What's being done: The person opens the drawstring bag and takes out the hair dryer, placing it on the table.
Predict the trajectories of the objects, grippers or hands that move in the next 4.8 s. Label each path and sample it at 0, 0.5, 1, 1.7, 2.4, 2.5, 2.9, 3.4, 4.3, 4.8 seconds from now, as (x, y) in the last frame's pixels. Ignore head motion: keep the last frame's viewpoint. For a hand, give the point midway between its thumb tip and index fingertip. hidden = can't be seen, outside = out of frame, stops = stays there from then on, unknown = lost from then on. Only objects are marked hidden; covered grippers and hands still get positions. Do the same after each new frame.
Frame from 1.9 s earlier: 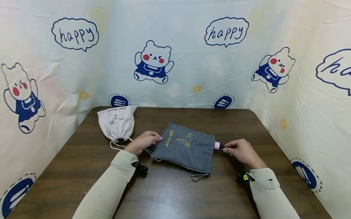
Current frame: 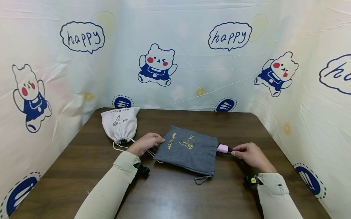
right hand: (227, 153) (226, 153) (217, 151) (218, 151) (221, 151) (221, 151) (222, 151) (223, 151) (226, 152) (228, 152)

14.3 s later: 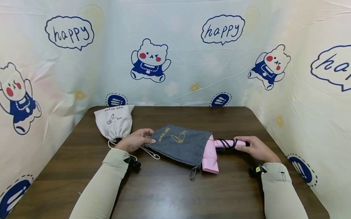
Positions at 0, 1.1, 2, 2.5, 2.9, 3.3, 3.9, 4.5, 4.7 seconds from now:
pink hair dryer: (218, 145) (222, 145) (230, 132) (237, 125) (247, 122) (249, 122) (245, 120) stops
right hand: (229, 144) (236, 144) (246, 138) (253, 134) (259, 133) (260, 133) (253, 134) (253, 133) (249, 128)

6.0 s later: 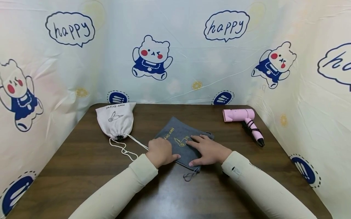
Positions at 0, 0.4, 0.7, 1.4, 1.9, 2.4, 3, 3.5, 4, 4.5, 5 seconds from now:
gray drawstring bag: (183, 143) (185, 143) (189, 143) (201, 145) (209, 145) (215, 146) (222, 148) (229, 148) (233, 146) stops
left hand: (167, 154) (170, 154) (173, 152) (182, 151) (188, 150) (196, 148) (203, 147) (209, 145) (214, 143) (215, 143) (213, 140)
right hand: (182, 153) (184, 154) (187, 155) (195, 156) (200, 157) (207, 158) (213, 159) (218, 158) (223, 157) stops

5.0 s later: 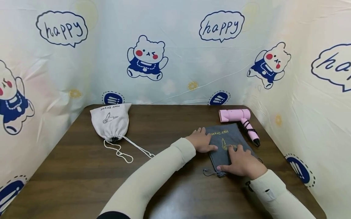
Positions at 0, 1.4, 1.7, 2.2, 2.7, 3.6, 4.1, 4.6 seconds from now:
white drawstring bag: (111, 121) (111, 121) (111, 121) (110, 121) (111, 121) (116, 122) (122, 124) (128, 125)
left hand: (209, 141) (125, 124) (110, 119) (104, 114) (107, 120) (115, 122) (122, 123) (129, 125)
right hand: (218, 157) (144, 139) (132, 137) (113, 136) (106, 145) (115, 149) (124, 151) (132, 153)

